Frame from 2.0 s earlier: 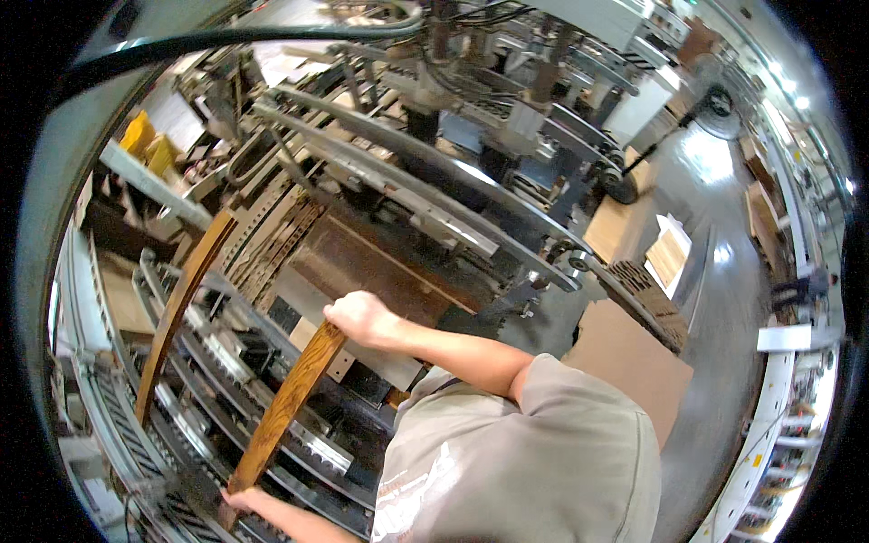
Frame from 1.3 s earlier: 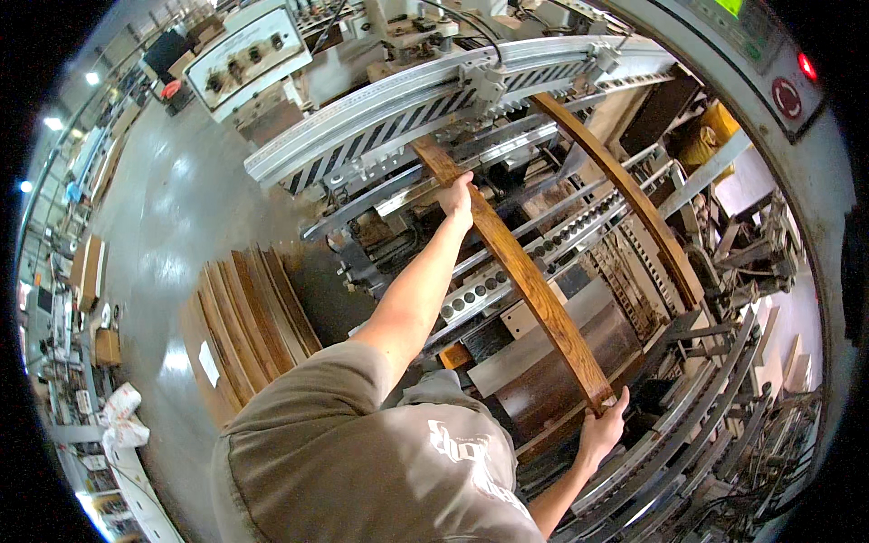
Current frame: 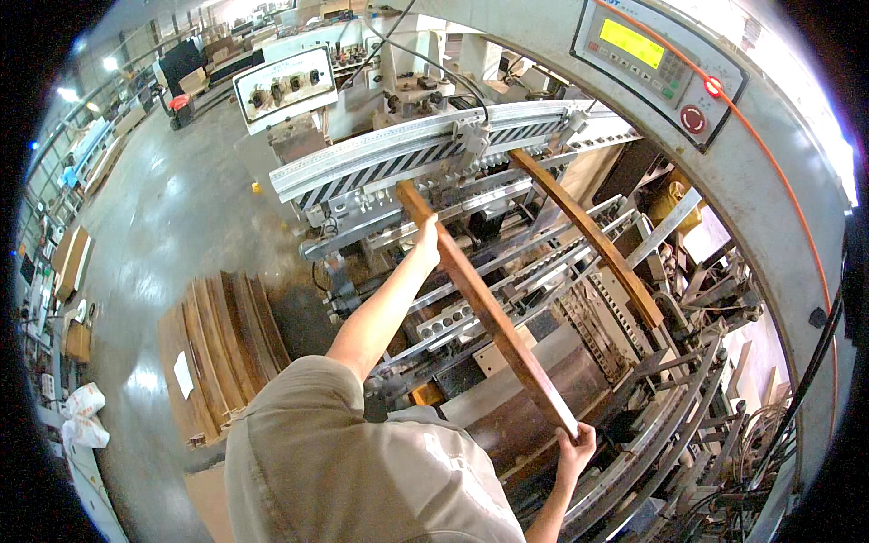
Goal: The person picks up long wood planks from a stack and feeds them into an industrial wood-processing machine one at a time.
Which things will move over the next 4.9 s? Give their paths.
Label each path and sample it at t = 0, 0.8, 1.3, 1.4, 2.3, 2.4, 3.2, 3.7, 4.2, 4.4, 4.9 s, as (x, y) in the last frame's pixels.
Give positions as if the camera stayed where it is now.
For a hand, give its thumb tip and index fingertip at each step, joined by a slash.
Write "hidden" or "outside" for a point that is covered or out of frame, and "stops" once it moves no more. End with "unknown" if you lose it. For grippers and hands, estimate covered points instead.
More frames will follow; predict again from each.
long brown wood plank with dark mottling: (494, 308) (498, 297) (497, 302) (491, 301) (491, 298) (492, 298) (486, 294) (487, 289) (485, 277) (492, 282) (487, 294)
left hand: (438, 215)/(436, 226) (454, 210)/(448, 222) (448, 208)/(439, 211) (440, 204)/(435, 210) (441, 207)/(439, 218) (446, 208)/(443, 219) (443, 212)/(443, 223) (446, 211)/(446, 224) (452, 211)/(455, 225) (465, 214)/(466, 228) (443, 204)/(442, 219)
right hand: (557, 430)/(573, 426) (570, 414)/(572, 416) (564, 423)/(585, 406) (561, 421)/(581, 404) (564, 425)/(582, 407) (565, 426)/(583, 409) (563, 427)/(580, 412) (569, 424)/(585, 407) (558, 395)/(570, 379) (558, 395)/(573, 379) (561, 421)/(581, 408)

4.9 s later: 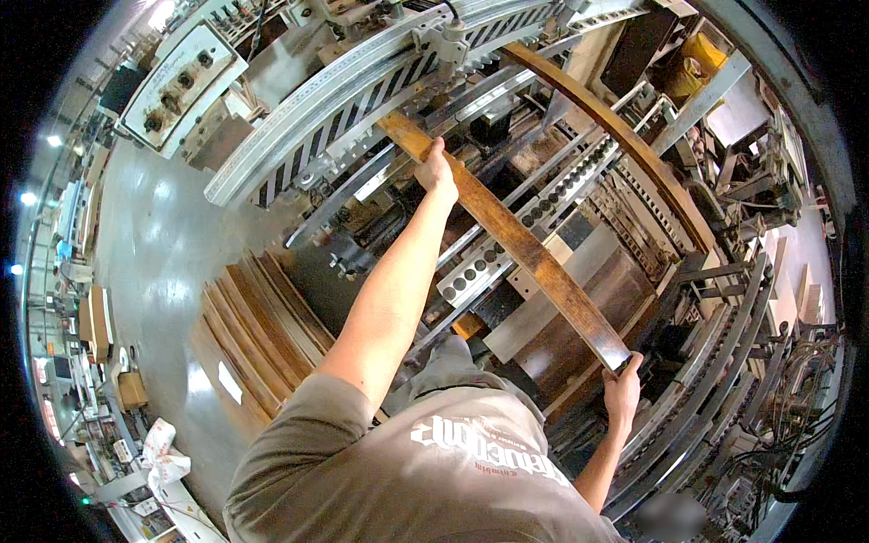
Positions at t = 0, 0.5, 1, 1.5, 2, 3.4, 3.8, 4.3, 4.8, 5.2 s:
long brown wood plank with striped grain: hidden hidden hidden hidden hidden hidden (485, 255) (492, 296) stops
long brown wood plank with dark mottling: (515, 239) (512, 258) (525, 263) (509, 246) (522, 240) (508, 220) (493, 252) (544, 274) (530, 274) (526, 279)
left hand: (439, 136)/(443, 152) (416, 139)/(419, 152) (433, 138)/(428, 147) (423, 139)/(432, 152) (444, 145)/(444, 158) (501, 209)/(496, 224) (486, 304)/(526, 320) (497, 324)/(516, 339) (505, 332)/(513, 336) (503, 330)/(513, 333)
right hand: (610, 372)/(631, 357) (602, 372)/(622, 352) (599, 376)/(622, 362) (605, 369)/(626, 354) (609, 376)/(630, 360) (583, 338)/(606, 315) (528, 402)/(559, 381) (531, 429)/(569, 419) (520, 428)/(557, 417) (521, 429)/(555, 421)

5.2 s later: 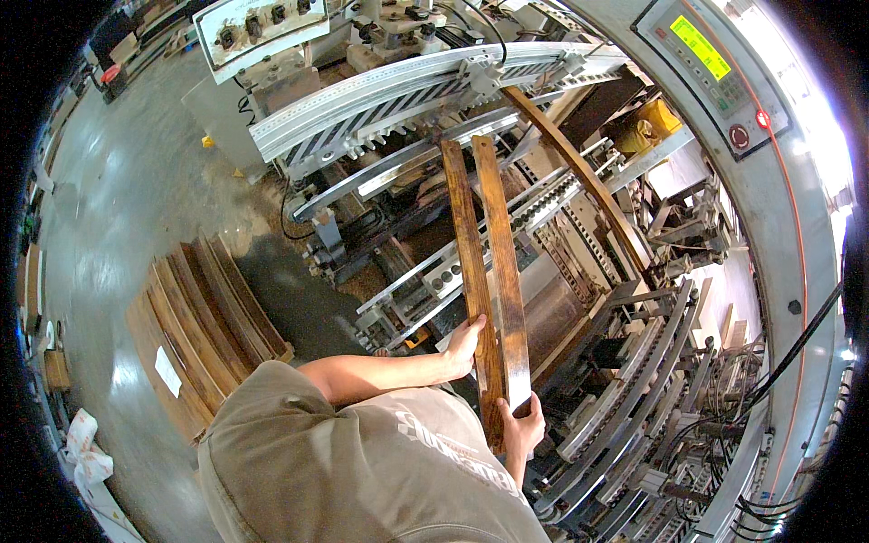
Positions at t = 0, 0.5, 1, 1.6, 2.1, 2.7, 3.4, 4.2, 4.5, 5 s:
long brown wood plank with dark mottling: (505, 271) (504, 274) (497, 276) (501, 277) (497, 277) (498, 280) (499, 284) (500, 268) (499, 294) (526, 322)
left hand: (482, 315)/(489, 319) (478, 316)/(489, 320) (478, 315)/(491, 318) (477, 314)/(489, 317) (478, 314)/(490, 317) (477, 313)/(491, 317) (476, 313)/(490, 316) (458, 296)/(484, 311) (454, 287)/(485, 306) (446, 303)/(497, 308)
right hand: (502, 401)/(529, 394) (497, 403)/(524, 397) (491, 402)/(521, 395) (491, 402)/(521, 395) (489, 402)/(520, 395) (493, 406)/(524, 399) (490, 402)/(518, 397) (517, 415)/(542, 402) (639, 391)/(652, 388) (671, 294)/(676, 273)

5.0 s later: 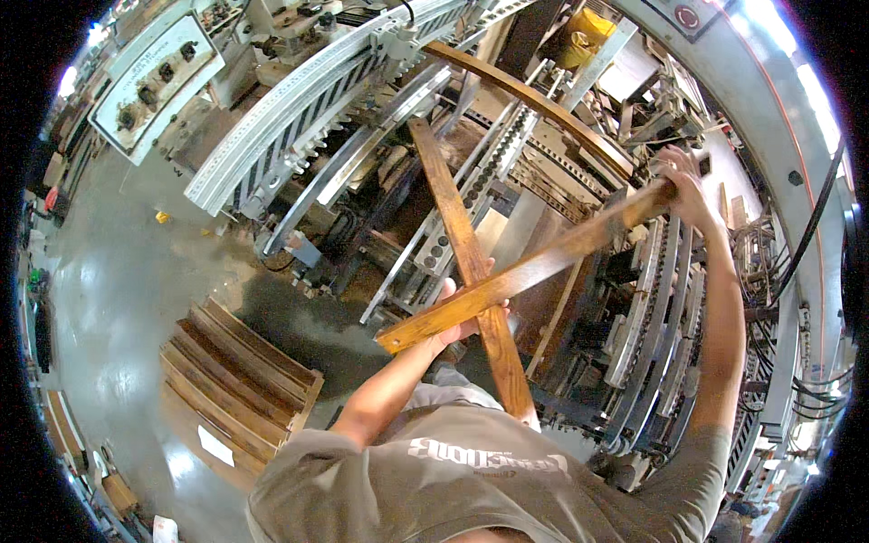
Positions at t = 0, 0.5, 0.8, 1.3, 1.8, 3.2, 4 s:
long brown wood plank with striped grain: (471, 263) (446, 271) (481, 271) (481, 277) (484, 285) (555, 331) (533, 286)
long brown wood plank with dark mottling: (532, 269) (487, 245) (496, 274) (489, 263) (497, 274) (560, 335) (543, 287)
left hand: (445, 281)/(499, 266) (430, 288)/(481, 274) (504, 301)/(518, 260) (482, 290)/(522, 286) (493, 304)/(523, 307) (531, 333)/(523, 296) (565, 300)/(537, 285)
right hand: (669, 196)/(666, 174) (576, 120)/(560, 98) (502, 128)/(516, 132) (488, 288)/(505, 253) (522, 351)/(538, 327) (526, 397)/(547, 390) (522, 415)/(549, 396)

